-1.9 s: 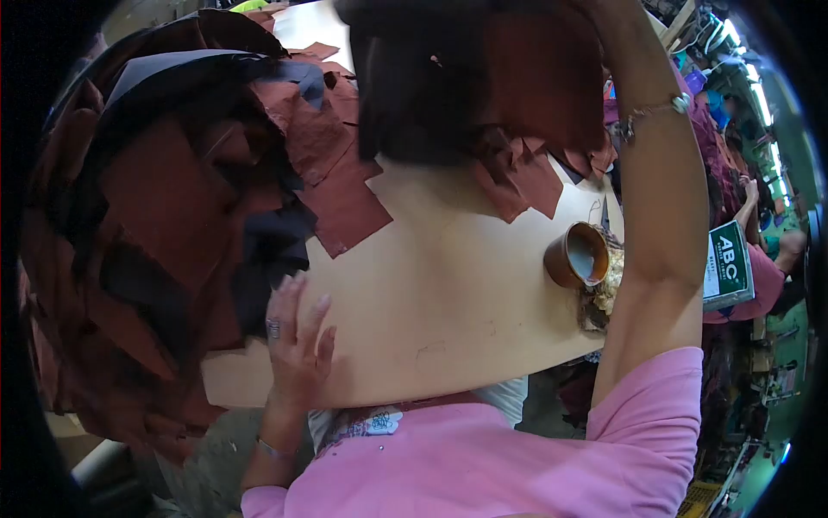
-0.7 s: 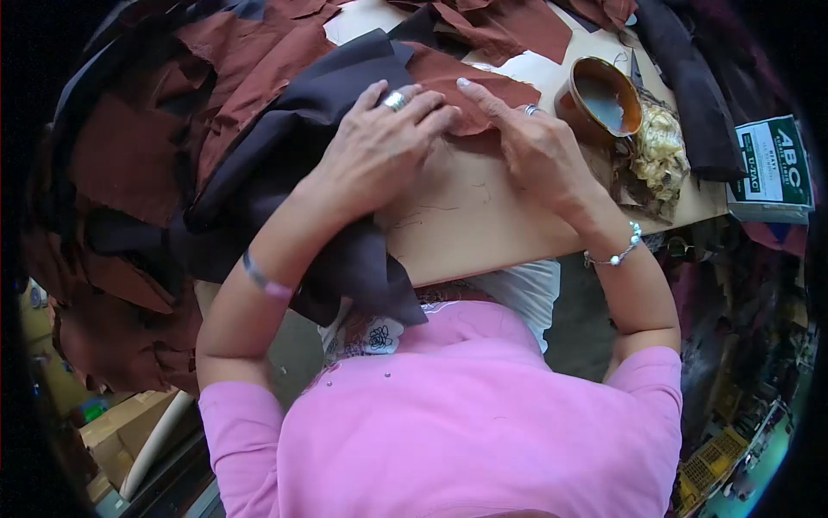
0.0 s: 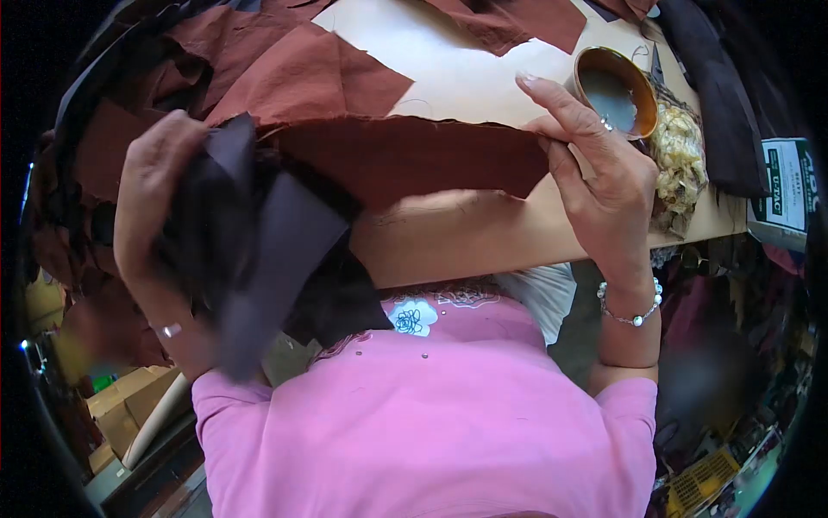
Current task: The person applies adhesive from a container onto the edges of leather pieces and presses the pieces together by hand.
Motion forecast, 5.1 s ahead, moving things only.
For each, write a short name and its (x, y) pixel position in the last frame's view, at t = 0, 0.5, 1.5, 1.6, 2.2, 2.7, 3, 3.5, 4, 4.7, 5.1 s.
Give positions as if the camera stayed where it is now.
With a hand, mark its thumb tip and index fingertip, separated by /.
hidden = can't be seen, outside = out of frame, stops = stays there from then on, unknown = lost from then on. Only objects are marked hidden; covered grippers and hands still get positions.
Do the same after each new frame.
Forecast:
rust-brown and black sewn fabric piece: (304, 194) (333, 163) (311, 160) (308, 166) (331, 143) (338, 142) (342, 145) stops
left hand: (196, 132)/(198, 138) (290, 117)/(314, 71) (327, 223)/(314, 219) (334, 235)/(318, 227) (350, 220)/(373, 194) (381, 260)/(379, 193) (375, 265)/(379, 200) (373, 264)/(381, 198) (383, 263)/(382, 199) (368, 266)/(381, 200) (369, 265)/(381, 201)
right hand: (554, 136)/(531, 83) (592, 55)/outside (562, 151)/(501, 101) (559, 147)/(495, 98) (615, 150)/(623, 94) (643, 169)/(635, 130) (586, 196)/(559, 145) (572, 183)/(569, 143) (581, 181)/(547, 130) (549, 187)/(510, 138) (497, 215)/(464, 175)

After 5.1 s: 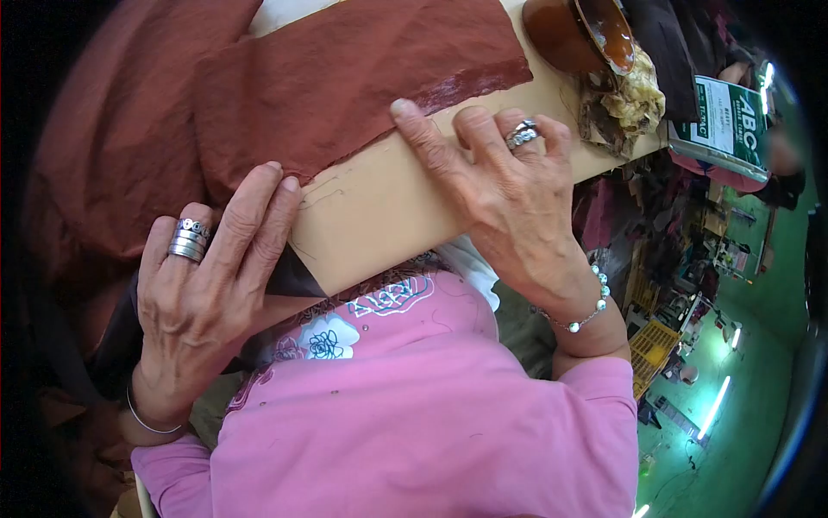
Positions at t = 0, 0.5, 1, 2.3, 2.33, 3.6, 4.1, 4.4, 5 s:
rust-brown and black sewn fabric piece: (201, 110) (201, 98) (197, 121) (200, 142) (199, 143) (187, 161) (208, 129) (209, 124) (208, 120)
left hand: (282, 279)/(282, 180) (288, 277)/(279, 177) (301, 282)/(275, 183) (280, 276)/(261, 202) (280, 278)/(262, 204) (232, 261)/(240, 210) (275, 259)/(236, 217) (269, 260)/(234, 215) (265, 255)/(238, 216)
right hand: (456, 164)/(404, 113) (582, 79)/(594, 29) (568, 113)/(571, 66) (382, 211)/(403, 91) (381, 206)/(398, 88) (320, 267)/(290, 177) (552, 134)/(522, 78) (528, 120)/(523, 74) (473, 154)/(425, 86)

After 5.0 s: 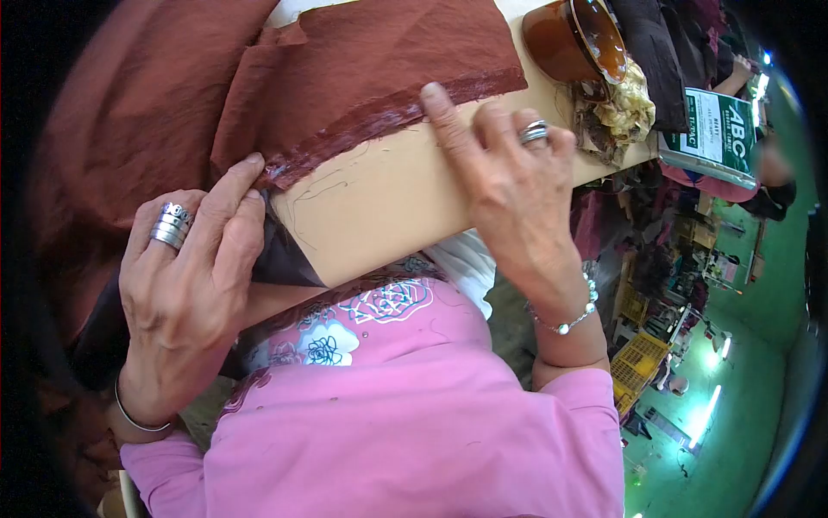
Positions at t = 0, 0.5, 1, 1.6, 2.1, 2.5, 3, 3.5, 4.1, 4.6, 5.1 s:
rust-brown and black sewn fabric piece: (220, 104) (111, 163) (87, 265) hidden (111, 166) (117, 217) hidden (148, 103) (212, 45) (204, 64) (208, 64)
left hand: (264, 243)/(241, 200) (220, 277)/(213, 206) (301, 252)/(280, 201) unknown
right hand: (471, 156)/(428, 88) (476, 126)/(378, 4) unknown

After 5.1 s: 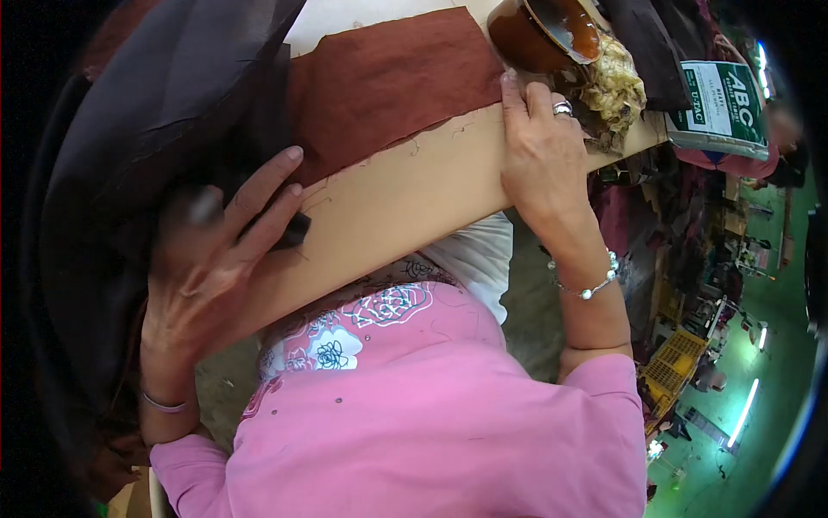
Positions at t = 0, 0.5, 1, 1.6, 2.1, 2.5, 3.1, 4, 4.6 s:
rust-brown and black sewn fabric piece: (207, 110) (210, 115) (214, 116) (212, 118) (222, 106) (210, 126) (220, 133) (204, 149) (194, 158)
left hand: (244, 235)/(287, 189) (264, 248)/(271, 212) (263, 240)/(269, 210) (267, 246)/(271, 212) (267, 243)/(267, 215) (255, 237)/(263, 216) (255, 241)/(264, 217) (240, 258)/(245, 227) (243, 256)/(249, 223)
right hand: (515, 124)/(507, 80) (533, 122)/(509, 73) (507, 133)/(468, 84) (439, 172)/(376, 130) (555, 86)/(564, 37) (547, 103)/(543, 56) (330, 273)/(368, 151) (346, 236)/(344, 126) (315, 273)/(283, 184)

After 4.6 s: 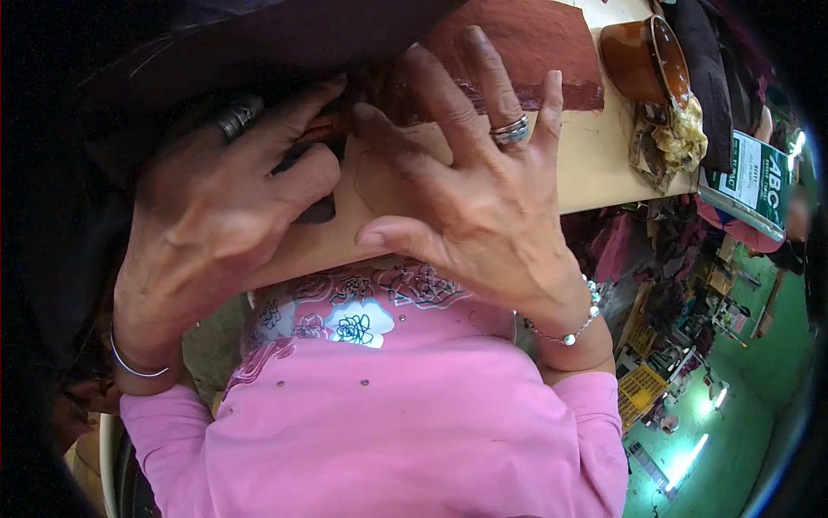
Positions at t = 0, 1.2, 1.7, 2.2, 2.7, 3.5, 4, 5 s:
rust-brown and black sewn fabric piece: (259, 45) (276, 42) (287, 32) (295, 18) (146, 97) hidden hidden hidden
left hand: (282, 188)/(304, 147) (281, 194)/(299, 157) (274, 180)/(299, 153) (265, 174)/(299, 154) (308, 182)/(323, 150) unknown
right hand: (368, 229)/(363, 112) (544, 169)/(505, 101) (443, 185)/(520, 90) (433, 198)/(481, 94) (460, 214)/(635, 20) unknown

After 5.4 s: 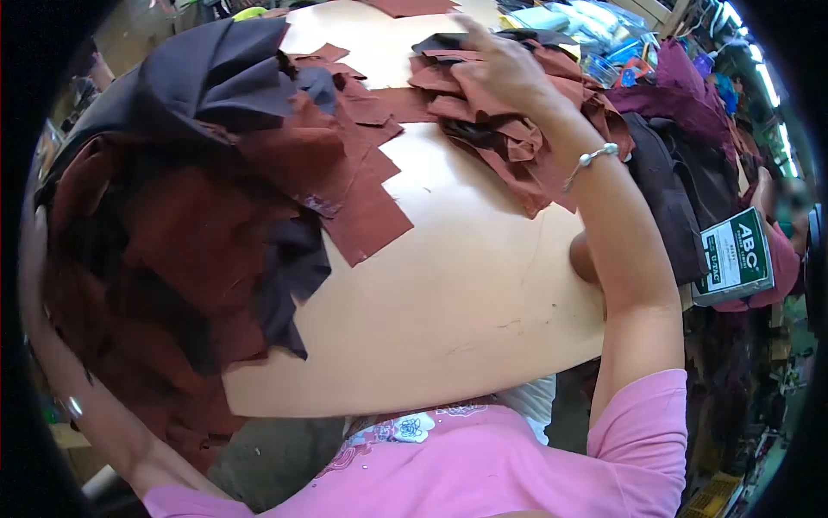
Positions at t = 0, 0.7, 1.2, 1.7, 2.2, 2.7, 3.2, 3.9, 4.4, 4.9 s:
rust-brown and black sewn fabric piece: (498, 71) (506, 68) (482, 237) (524, 243) (432, 241) (414, 242) (420, 283) (425, 285) (427, 287) (420, 273)
right hand: (467, 65)/(458, 14) (551, 37)/outside (391, 426)/(286, 436) (678, 339)/(720, 251) (561, 290)/(582, 227) (558, 196)/(566, 139) (522, 200)/(517, 134) (502, 304)/(511, 259) (510, 266)/(512, 196) (515, 278)/(524, 211)

